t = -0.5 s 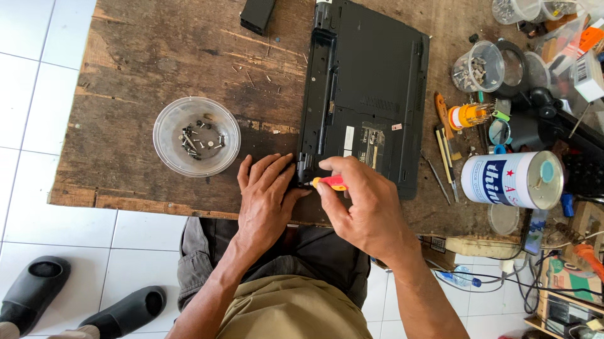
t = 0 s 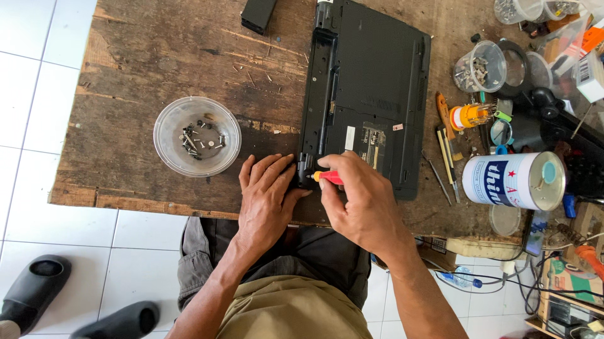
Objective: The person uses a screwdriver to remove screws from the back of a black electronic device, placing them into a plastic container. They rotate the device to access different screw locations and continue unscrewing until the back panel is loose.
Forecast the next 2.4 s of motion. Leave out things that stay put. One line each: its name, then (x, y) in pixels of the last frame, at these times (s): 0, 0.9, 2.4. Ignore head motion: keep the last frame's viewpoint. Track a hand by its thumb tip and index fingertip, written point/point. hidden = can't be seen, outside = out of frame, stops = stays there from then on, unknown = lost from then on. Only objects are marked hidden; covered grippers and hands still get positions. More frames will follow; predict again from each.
red and yellow screwdriver: (328, 177) (325, 182) (341, 178)
right hand: (322, 179)/(318, 161) (314, 187)/(319, 171) (332, 179)/(334, 170)

